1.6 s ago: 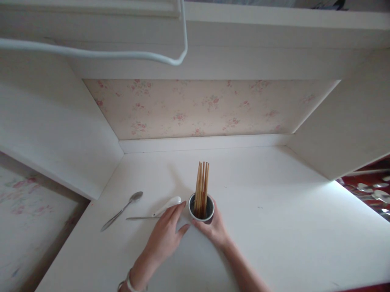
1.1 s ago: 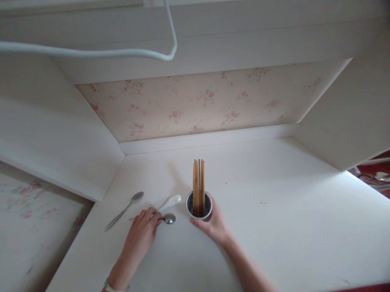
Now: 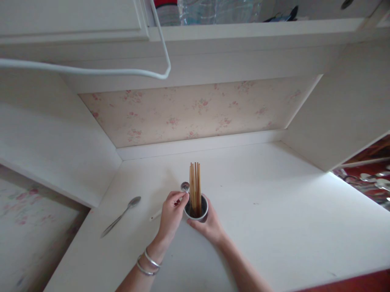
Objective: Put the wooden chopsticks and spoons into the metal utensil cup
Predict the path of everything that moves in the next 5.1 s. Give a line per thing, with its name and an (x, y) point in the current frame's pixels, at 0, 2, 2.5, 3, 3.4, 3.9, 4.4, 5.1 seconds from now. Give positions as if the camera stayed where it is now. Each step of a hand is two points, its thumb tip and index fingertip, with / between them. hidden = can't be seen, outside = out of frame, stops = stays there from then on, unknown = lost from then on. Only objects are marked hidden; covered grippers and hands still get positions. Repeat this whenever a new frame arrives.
metal utensil cup: (196, 210) hidden hidden (187, 212) (185, 212) (190, 213) (193, 212) (196, 213)
bunch of wooden chopsticks: (195, 189) hidden hidden (184, 190) (185, 190) (188, 191) (191, 190) (194, 184)
small round metal spoon: (185, 191) hidden hidden (175, 192) (176, 191) (180, 191) (182, 191) (182, 188)
large oval metal spoon: (122, 215) (118, 227) (115, 231) (199, 196) (198, 195) (201, 196) stops
white ceramic spoon: (157, 215) (157, 215) (157, 215) (157, 215) (157, 215) (157, 215) (171, 204) (172, 192)
right hand: (189, 221)/(196, 194) (116, 221)/(125, 218) (113, 234)/(122, 222) (198, 194)/(200, 191) (196, 204)/(195, 204) (189, 227)/(199, 199) (187, 222)/(194, 201) unknown

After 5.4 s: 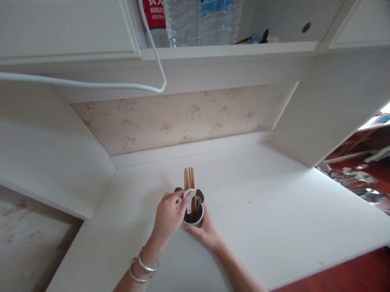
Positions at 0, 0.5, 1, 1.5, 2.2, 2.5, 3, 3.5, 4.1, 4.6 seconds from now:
metal utensil cup: (194, 216) (195, 216) (194, 211) (233, 172) stops
bunch of wooden chopsticks: (190, 185) (190, 185) (191, 185) (239, 150) stops
small round metal spoon: (179, 191) (179, 192) (181, 191) (229, 153) (234, 153) stops
large oval metal spoon: (199, 198) (200, 197) (200, 195) (244, 161) (248, 159) stops
white ceramic spoon: (190, 199) (193, 208) (193, 207) (234, 165) (241, 164) stops
left hand: (188, 195)/(187, 195) (191, 203)/(190, 201) (176, 208)/(174, 209) (177, 215)/(176, 218) (177, 216)/(177, 220) (176, 216)/(177, 220) (176, 215)/(176, 219) (172, 213)/(173, 220) (173, 216)/(172, 225) (174, 217)/(173, 225)
right hand: (185, 227)/(192, 201) (185, 226)/(191, 205) (191, 222)/(196, 201) (232, 171)/(238, 166) (237, 171)/(243, 164) (236, 172)/(242, 164) (242, 177)/(257, 164) (237, 196)/(240, 200) (176, 218)/(182, 230) (175, 219)/(181, 231)

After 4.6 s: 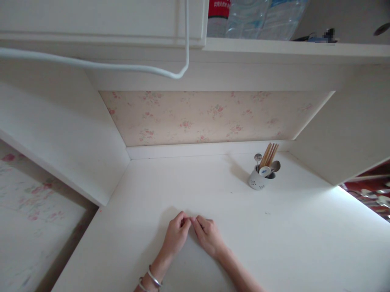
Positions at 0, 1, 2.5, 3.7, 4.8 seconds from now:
metal utensil cup: (258, 179) (258, 179) (258, 179) (258, 178) (197, 249)
bunch of wooden chopsticks: (268, 157) (268, 157) (268, 157) (264, 155) (164, 213)
small round metal spoon: (258, 160) (258, 160) (258, 160) (253, 159) (163, 223)
large oval metal spoon: (275, 167) (275, 167) (275, 167) (271, 165) (176, 211)
white ceramic spoon: (264, 171) (264, 171) (264, 171) (261, 170) (181, 219)
left hand: (190, 218)/(189, 226) (190, 217)/(188, 226) (190, 218)/(189, 226) (190, 214)/(186, 223) (169, 198)/(175, 197)
right hand: (192, 219)/(196, 233) (192, 219)/(196, 233) (192, 219)/(196, 233) (251, 176)/(263, 169) (194, 239)/(195, 231)

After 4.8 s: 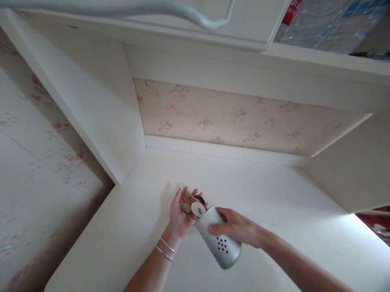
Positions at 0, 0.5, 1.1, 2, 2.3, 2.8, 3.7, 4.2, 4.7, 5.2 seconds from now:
metal utensil cup: (218, 238) (212, 245) (227, 272) (233, 252) (232, 249) (230, 248) (228, 249) (227, 249) (223, 198) (199, 169)
bunch of wooden chopsticks: (190, 200) (192, 214) (188, 216) (160, 170) (158, 170) (163, 177) (168, 175) (167, 171) stops
small round metal spoon: (186, 209) hidden hidden hidden hidden hidden hidden hidden hidden (164, 166)
large oval metal spoon: (200, 200) hidden hidden hidden hidden hidden hidden hidden (152, 163) (152, 163)
white ceramic spoon: (199, 210) (189, 204) (176, 188) (195, 167) (198, 168) (187, 161) stops
left hand: (184, 189)/(189, 189) (187, 191)/(187, 190) (177, 180)/(168, 175) (187, 168)/(191, 164) (192, 171)/(191, 167) (182, 156)/(176, 155) (177, 152)/(173, 147) (175, 155)/(175, 149) (172, 172)/(172, 172) (184, 198)/(188, 193)
right hand: (209, 230)/(208, 224) (204, 237)/(201, 232) (228, 277)/(209, 259) (236, 238)/(218, 236) (235, 234)/(217, 236) (233, 232)/(215, 234) (231, 232)/(215, 233) (232, 235)/(214, 231) (222, 204)/(224, 189) (196, 175)/(202, 163)

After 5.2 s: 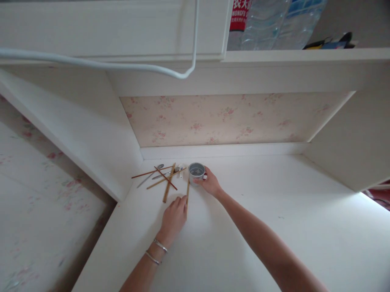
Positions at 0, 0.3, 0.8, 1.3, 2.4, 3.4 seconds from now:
metal utensil cup: (196, 174) (188, 169) (191, 163) stops
left hand: (186, 205)/(189, 199) (186, 204)/(189, 197) (192, 206)/(194, 199) (184, 200)/(179, 193) (176, 198)/(179, 192) (172, 196)/(175, 190)
right hand: (194, 180)/(199, 167) (186, 174)/(192, 163) (188, 169)/(194, 158) (204, 199)/(207, 190) (211, 214)/(209, 212) (210, 214)/(207, 213)

